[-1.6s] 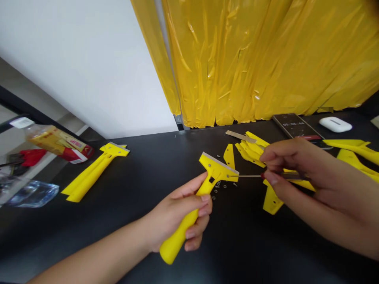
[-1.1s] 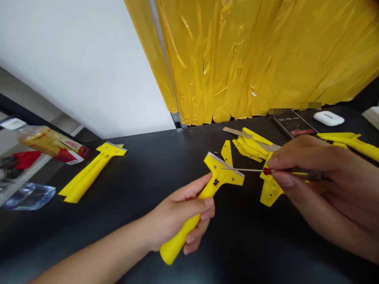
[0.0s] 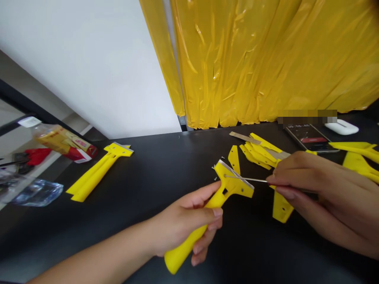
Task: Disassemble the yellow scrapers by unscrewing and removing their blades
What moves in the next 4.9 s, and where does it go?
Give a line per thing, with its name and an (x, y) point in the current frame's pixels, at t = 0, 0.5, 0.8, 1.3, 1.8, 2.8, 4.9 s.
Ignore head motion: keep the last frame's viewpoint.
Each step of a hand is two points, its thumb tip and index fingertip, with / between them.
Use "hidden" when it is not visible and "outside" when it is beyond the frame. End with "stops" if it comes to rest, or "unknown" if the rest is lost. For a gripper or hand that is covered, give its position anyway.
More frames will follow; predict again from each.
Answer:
screwdriver with red and clear handle: (270, 182) (265, 180) (268, 181) (269, 182) (271, 182) (279, 183) (258, 175)
right hand: (279, 186)/(268, 185) (278, 182)/(266, 182) (282, 187)/(266, 185) (284, 189)/(268, 186) (282, 185)/(268, 185) (284, 190)/(266, 186) (265, 170)/(264, 174)

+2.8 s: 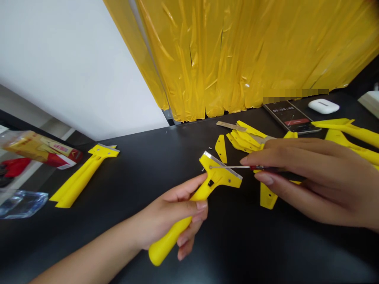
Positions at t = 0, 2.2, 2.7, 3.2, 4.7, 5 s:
screwdriver with red and clear handle: (255, 167) (234, 161) (236, 154) (231, 151) (231, 155) hidden
left hand: (209, 207)/(218, 175) (208, 202)/(218, 176) (208, 205)/(220, 178) (209, 202)/(220, 178) (207, 199)/(217, 183) (208, 201)/(219, 182)
right hand: (259, 173)/(242, 171) (240, 155)/(238, 159) (234, 150)/(231, 143) (229, 148)/(226, 136) (221, 144)/(218, 140) unknown

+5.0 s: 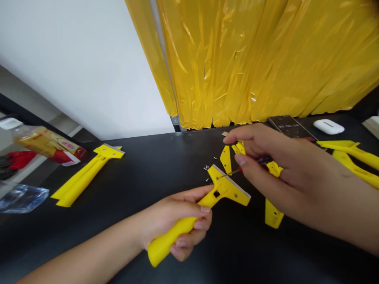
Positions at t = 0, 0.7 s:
yellow scraper: (195, 213) (203, 179)
left hand: (214, 214)/(225, 195) (190, 202)/(204, 173)

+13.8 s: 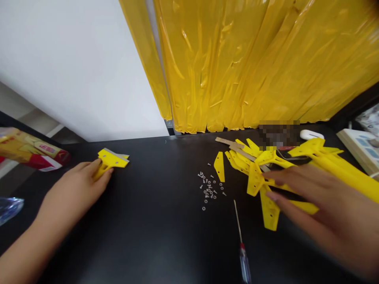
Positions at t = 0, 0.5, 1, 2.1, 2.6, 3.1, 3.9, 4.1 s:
screwdriver with red and clear handle: (242, 246) (256, 220) (274, 185) (246, 181) (239, 192) (238, 177) (231, 175) (232, 178)
yellow scraper: (99, 170) (128, 192) (183, 236) (186, 224) (185, 227) (186, 220) stops

